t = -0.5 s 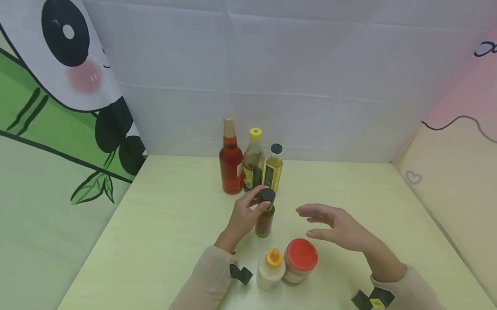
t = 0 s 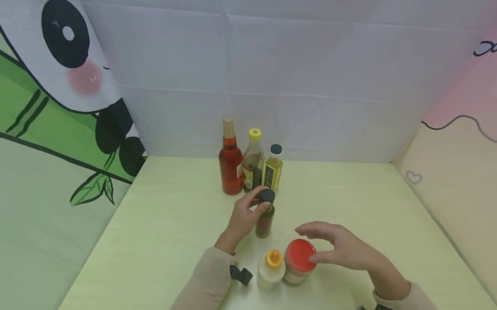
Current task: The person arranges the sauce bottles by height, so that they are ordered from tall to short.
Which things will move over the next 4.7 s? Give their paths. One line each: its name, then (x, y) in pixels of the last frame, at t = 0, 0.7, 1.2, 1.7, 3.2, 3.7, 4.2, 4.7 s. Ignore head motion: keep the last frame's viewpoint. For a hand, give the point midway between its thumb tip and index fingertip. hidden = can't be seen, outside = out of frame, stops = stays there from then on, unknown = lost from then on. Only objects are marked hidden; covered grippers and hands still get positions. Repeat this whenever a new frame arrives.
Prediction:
small brown sauce bottle with black cap: (265, 217) (265, 216) (266, 215) (267, 214) (292, 188) (295, 183) (297, 180) (296, 178)
left hand: (262, 196) (262, 196) (264, 195) (264, 192) (292, 164) (295, 162) (295, 160) (293, 158)
right hand: (296, 243) (291, 256) (291, 255) (290, 255) (295, 254) stops

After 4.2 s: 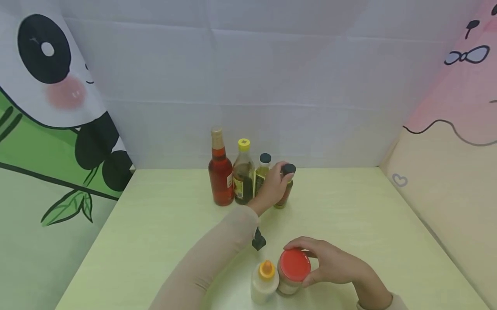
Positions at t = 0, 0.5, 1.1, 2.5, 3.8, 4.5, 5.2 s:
left hand: (284, 168) (281, 165) (279, 163) (270, 174) (261, 202) (261, 223) (261, 248)

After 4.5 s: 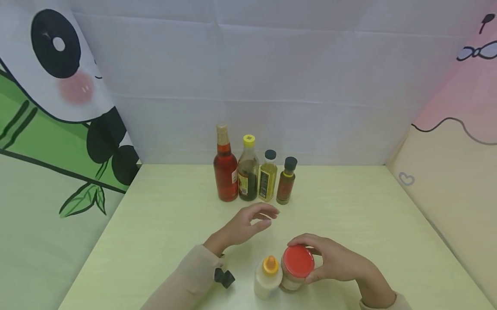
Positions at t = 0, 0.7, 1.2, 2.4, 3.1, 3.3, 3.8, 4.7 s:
white squeeze bottle with orange cap: (268, 277) (268, 277) (268, 277) (268, 277) (268, 277) (268, 276) (264, 268) (268, 244)
left hand: (267, 215) (267, 238) (267, 250) (264, 266) (264, 265) (263, 265) (260, 255) (266, 228)

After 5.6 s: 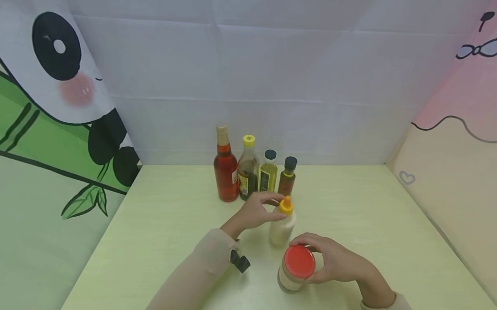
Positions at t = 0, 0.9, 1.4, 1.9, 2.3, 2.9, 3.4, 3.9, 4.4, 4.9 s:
white squeeze bottle with orange cap: (283, 223) (292, 210) (295, 203) (300, 198) (304, 194) (305, 192) stops
left hand: (280, 207) (290, 193) (294, 187) (300, 183) (304, 181) (305, 179) (304, 178) (301, 175) stops

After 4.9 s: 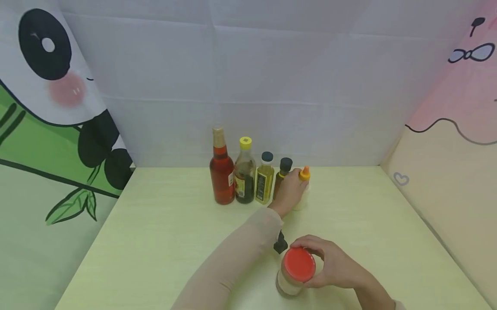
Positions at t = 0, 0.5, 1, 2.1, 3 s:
jar with red lid: (296, 271) (305, 259) (320, 225) (321, 195) (319, 192)
right hand: (288, 263) (299, 247) (314, 212) (318, 183) (316, 180)

